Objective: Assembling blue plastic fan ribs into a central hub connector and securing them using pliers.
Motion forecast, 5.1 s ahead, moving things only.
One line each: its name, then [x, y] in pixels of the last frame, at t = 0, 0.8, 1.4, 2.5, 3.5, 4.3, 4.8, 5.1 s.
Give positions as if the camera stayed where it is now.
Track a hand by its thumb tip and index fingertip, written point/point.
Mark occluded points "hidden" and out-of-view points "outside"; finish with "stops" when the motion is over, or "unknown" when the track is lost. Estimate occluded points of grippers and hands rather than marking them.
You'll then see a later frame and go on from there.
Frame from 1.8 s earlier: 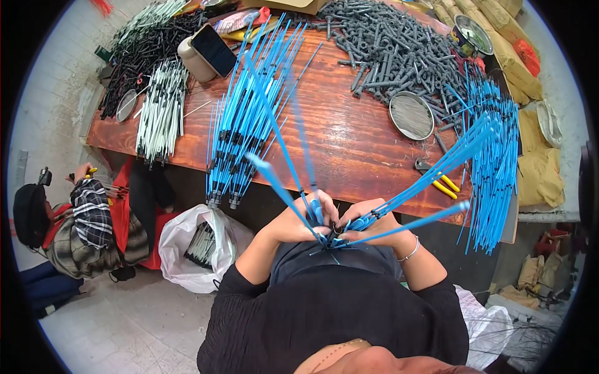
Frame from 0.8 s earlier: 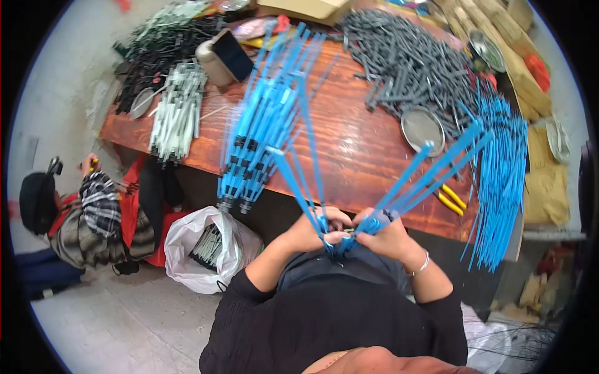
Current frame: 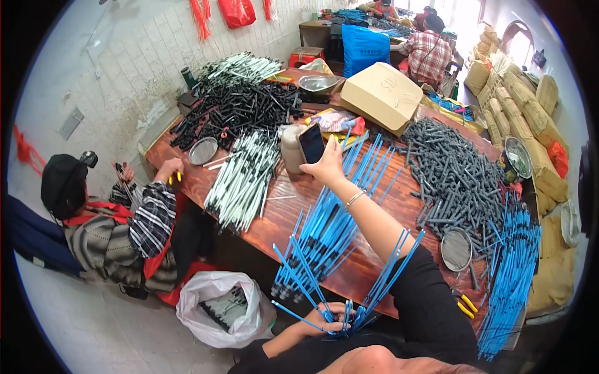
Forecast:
blue plastic rib assembly: [351, 309] [323, 300] [347, 307] [366, 301] [373, 296] [369, 297] [366, 296] [374, 291]
smartphone: [313, 144] [402, 142] [438, 279] [440, 283] stops
left hand: [347, 327]/[354, 314] [339, 326]/[344, 313] [356, 330]/[365, 317] [370, 324]/[378, 310] [372, 327]/[379, 310] [373, 325]/[377, 309] [367, 324]/[373, 307] [378, 321]/[380, 308]
right hand: [302, 166]/[333, 134] [384, 162]/[406, 131] [426, 281]/[455, 271] [454, 299]/[458, 289] [436, 311]/[440, 303] [432, 325]/[432, 317] [503, 361]/[481, 371] [500, 359]/[480, 369]

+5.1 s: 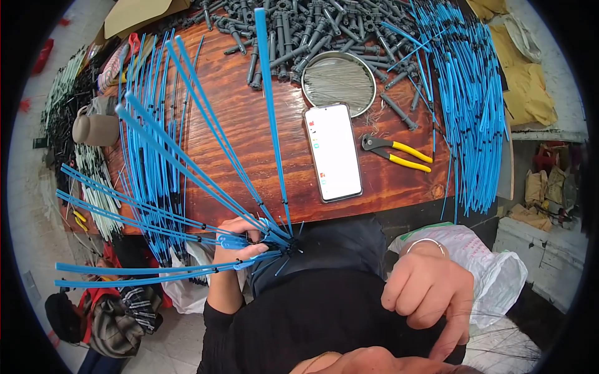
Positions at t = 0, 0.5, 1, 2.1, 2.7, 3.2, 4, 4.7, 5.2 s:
right hand: [468, 340]/[424, 355] [365, 192]/[356, 176] [366, 190]/[356, 173] [361, 188]/[355, 173] [355, 189]/[351, 171] [371, 177]/[368, 156] [355, 166]/[351, 145] [355, 169]/[352, 153] [362, 158]/[356, 142]

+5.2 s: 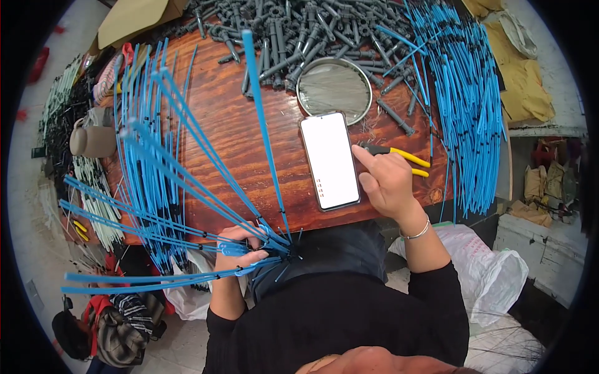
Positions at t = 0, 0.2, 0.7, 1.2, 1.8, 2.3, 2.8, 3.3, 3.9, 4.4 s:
blue plastic rib assembly: [239, 224] [241, 223] [267, 256] [287, 264] [292, 261] [288, 245] [315, 238] [417, 198] [420, 189] [419, 191]
left hand: [268, 252]/[263, 234] [269, 255]/[265, 236] [285, 275]/[283, 256] [292, 275]/[280, 252] [282, 283]/[285, 274] [280, 272]/[272, 263] [285, 237]/[284, 229] [309, 171]/[321, 141] [291, 116]/[264, 46] [317, 202]/[321, 162]
right hand: [359, 167]/[353, 150] [376, 183]/[362, 172] [298, 272]/[290, 244] [291, 273]/[293, 262] [296, 275]/[297, 264] [294, 272]/[292, 260] [317, 254]/[314, 243] [392, 226]/[382, 220] [412, 207]/[402, 210] [406, 208]/[398, 210]

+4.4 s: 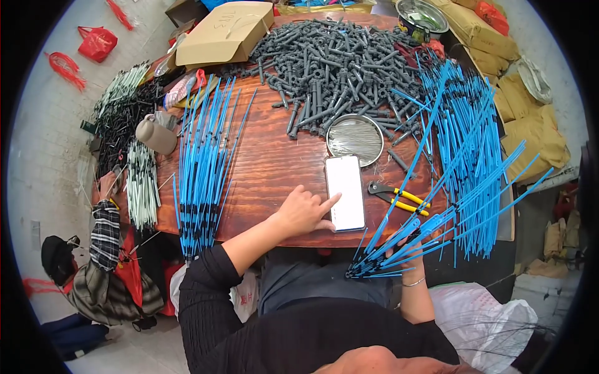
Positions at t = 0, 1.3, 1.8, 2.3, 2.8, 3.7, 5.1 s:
blue plastic rib assembly: [419, 226] [417, 227] [418, 227] [367, 244] [379, 244] [386, 239] [326, 279]
gray plastic hub connector: hidden [303, 125] [313, 156] hidden hidden [263, 144] [314, 267]
left hand: [332, 227]/[339, 195] [304, 125]/[300, 122] [317, 145]/[316, 131] [315, 236]/[313, 225] [306, 257]/[305, 246] [270, 147]/[263, 135] [309, 271]/[318, 256]
right hand: [407, 240]/[400, 243] [409, 245]/[402, 246] [403, 247]/[399, 247] [359, 263]/[356, 255] [365, 264]/[361, 258] [367, 266]/[362, 258] [332, 282]/[331, 273]

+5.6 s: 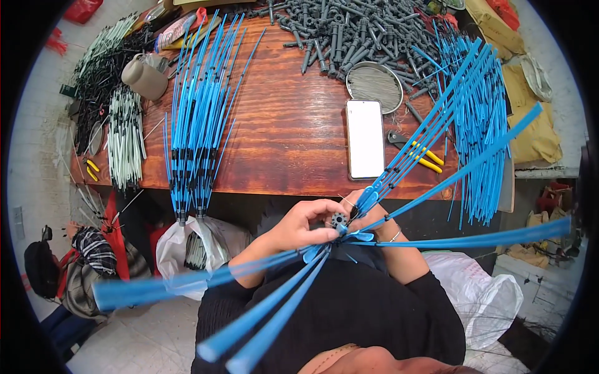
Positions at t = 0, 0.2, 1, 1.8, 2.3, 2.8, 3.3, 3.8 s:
blue plastic rib assembly: [342, 236] [344, 236] [353, 237] [314, 182] [280, 185] [293, 189] [312, 203] [315, 205]
gray plastic hub connector: [336, 222] [338, 224] [341, 227] [314, 197] [285, 200] [299, 206] [309, 217] [306, 218]
left hand: [334, 236]/[343, 217] [338, 240]/[346, 218] [340, 243]/[347, 222] [291, 213]/[264, 190] [287, 209]/[282, 195] [301, 217]/[294, 198] [313, 225]/[305, 208] [310, 224]/[305, 206]
right hand: [347, 235]/[347, 222] [346, 235]/[347, 222] [344, 235]/[346, 224] [304, 210]/[305, 199] [300, 226]/[295, 205] [302, 223]/[305, 215] [318, 221]/[318, 219] [316, 215]/[311, 212]

